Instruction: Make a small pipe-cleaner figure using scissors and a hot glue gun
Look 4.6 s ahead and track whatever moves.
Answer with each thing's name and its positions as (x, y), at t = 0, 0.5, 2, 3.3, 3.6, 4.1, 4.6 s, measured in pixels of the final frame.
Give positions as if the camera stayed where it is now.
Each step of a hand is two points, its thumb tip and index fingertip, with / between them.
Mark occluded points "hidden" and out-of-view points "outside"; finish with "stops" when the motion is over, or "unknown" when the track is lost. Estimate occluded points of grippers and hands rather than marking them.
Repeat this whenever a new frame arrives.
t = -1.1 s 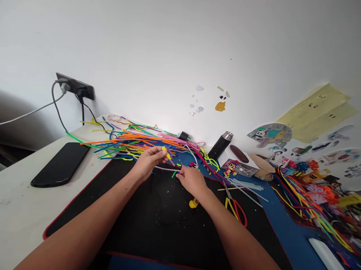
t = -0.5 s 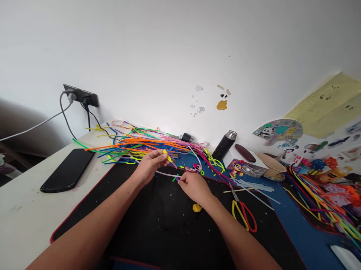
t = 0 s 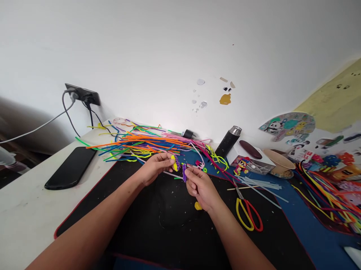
yellow pipe-cleaner piece: (175, 163) (175, 164) (177, 168) (179, 172) (179, 173) (178, 169) (174, 161)
purple pipe-cleaner piece: (184, 173) (185, 169) (182, 168) (183, 170) (182, 171) (182, 169) (179, 161)
left hand: (176, 161)/(174, 162) (177, 163)/(175, 164) (180, 168)/(179, 168) (182, 174)/(186, 163) (183, 176)/(185, 169) (181, 169)/(180, 164) (179, 160)/(175, 157)
right hand: (185, 170)/(186, 175) (186, 166)/(186, 170) (183, 166)/(184, 171) (181, 168)/(185, 174) (181, 170)/(184, 174) (183, 165)/(183, 169) (178, 166)/(179, 161)

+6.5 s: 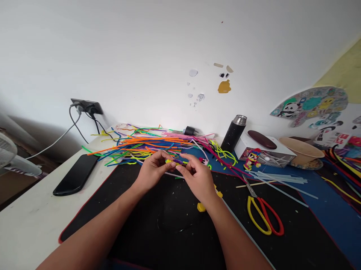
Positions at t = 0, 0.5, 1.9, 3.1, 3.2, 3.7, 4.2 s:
left hand: (178, 165)/(172, 161) (178, 166)/(173, 163) (178, 165)/(176, 164) (175, 163)/(172, 161) (176, 164)/(173, 162) (177, 167)/(178, 154) (175, 163)/(176, 158)
right hand: (179, 165)/(179, 156) (178, 167)/(176, 163) (180, 164)/(178, 163) (182, 160)/(180, 166) stops

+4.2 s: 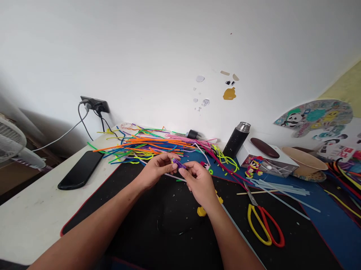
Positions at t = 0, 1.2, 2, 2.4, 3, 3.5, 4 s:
yellow pipe-cleaner piece: (175, 162) (176, 164) (178, 164) (177, 165) (176, 168) stops
left hand: (178, 165)/(179, 160) (176, 160)/(181, 162) (178, 165)/(179, 163) (179, 164)/(178, 167) (177, 166)/(180, 159) (175, 167)/(175, 162) (172, 161)/(175, 160)
right hand: (180, 167)/(182, 169) (180, 168)/(182, 170) (183, 163)/(183, 171) (181, 166)/(181, 172) (180, 167)/(182, 176) stops

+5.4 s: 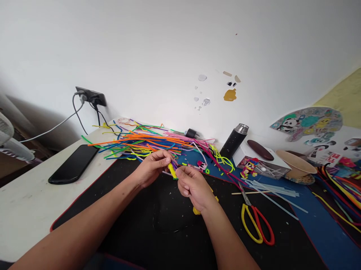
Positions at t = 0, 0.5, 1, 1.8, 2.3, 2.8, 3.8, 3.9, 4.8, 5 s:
yellow pipe-cleaner piece: (172, 170) (172, 169) (171, 171) (180, 161) (179, 161) (177, 161) (198, 152) (192, 154) (182, 159) (181, 159)
purple pipe-cleaner piece: (175, 165) (175, 165) (174, 166) (183, 158) (183, 159) (180, 159) (202, 151) (196, 153) (185, 157) (185, 157)
left hand: (172, 159)/(171, 162) (172, 158)/(173, 159) (172, 159)/(171, 162) (164, 147)/(162, 149) (175, 156)/(172, 165) (184, 173)/(179, 181) (176, 159)/(170, 162) (178, 164)/(172, 165) (176, 161)/(163, 171) (173, 158)/(168, 167)
right hand: (176, 168)/(179, 176) (176, 167)/(179, 176) (175, 169)/(178, 177) (184, 162)/(187, 173) (183, 162)/(185, 172) (180, 164)/(179, 168) (198, 156)/(202, 168) (195, 157)/(197, 167) (185, 161)/(185, 166) (185, 161)/(185, 167)

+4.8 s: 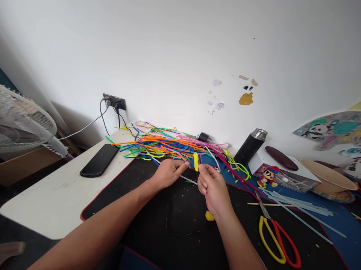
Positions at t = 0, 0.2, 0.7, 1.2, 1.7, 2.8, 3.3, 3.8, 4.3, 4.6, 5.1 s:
yellow pipe-cleaner piece: (196, 162) (196, 162) (196, 161) (195, 161) (192, 163) (189, 163) stops
purple pipe-cleaner piece: (200, 160) (200, 159) (200, 159) (199, 160) (195, 162) (191, 163) stops
left hand: (190, 163)/(177, 172) (187, 160)/(181, 169) (187, 171)/(195, 172) (191, 160)/(192, 161) (192, 163)/(190, 164) (192, 161)/(189, 165) (193, 163)/(191, 165) (196, 168)/(193, 166) stops
right hand: (200, 164)/(198, 169) (199, 163)/(198, 169) (199, 164)/(199, 170) (200, 163)/(197, 170) (196, 165)/(194, 170) (191, 169)/(194, 174) stops

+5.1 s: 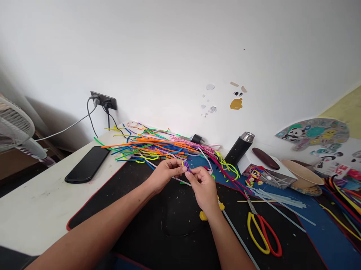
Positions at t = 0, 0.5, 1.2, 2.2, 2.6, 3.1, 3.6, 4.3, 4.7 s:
yellow pipe-cleaner piece: (183, 164) (173, 155) (178, 160) hidden hidden hidden hidden hidden hidden
purple pipe-cleaner piece: (187, 166) (177, 157) (180, 161) (198, 208) (201, 202) (199, 190) (195, 181) (187, 171) (177, 156)
yellow hot glue gun: (205, 214) (205, 214) (205, 214) (205, 214) (215, 195) (220, 186) (220, 175) (216, 164) (215, 157)
left hand: (190, 169)/(186, 171) (177, 154)/(175, 159) (181, 159)/(178, 164) (202, 208)/(204, 206) (204, 202)/(207, 200) (201, 188)/(205, 189) (197, 179)/(202, 180) (187, 169)/(193, 167) (177, 154)/(179, 153)
right hand: (187, 171)/(190, 175) (195, 167)/(194, 174) (202, 181)/(203, 189) (209, 205)/(205, 202) (208, 199)/(207, 199) (207, 192)/(211, 199) (204, 183)/(198, 181) (203, 172)/(199, 171) (206, 157)/(196, 159)

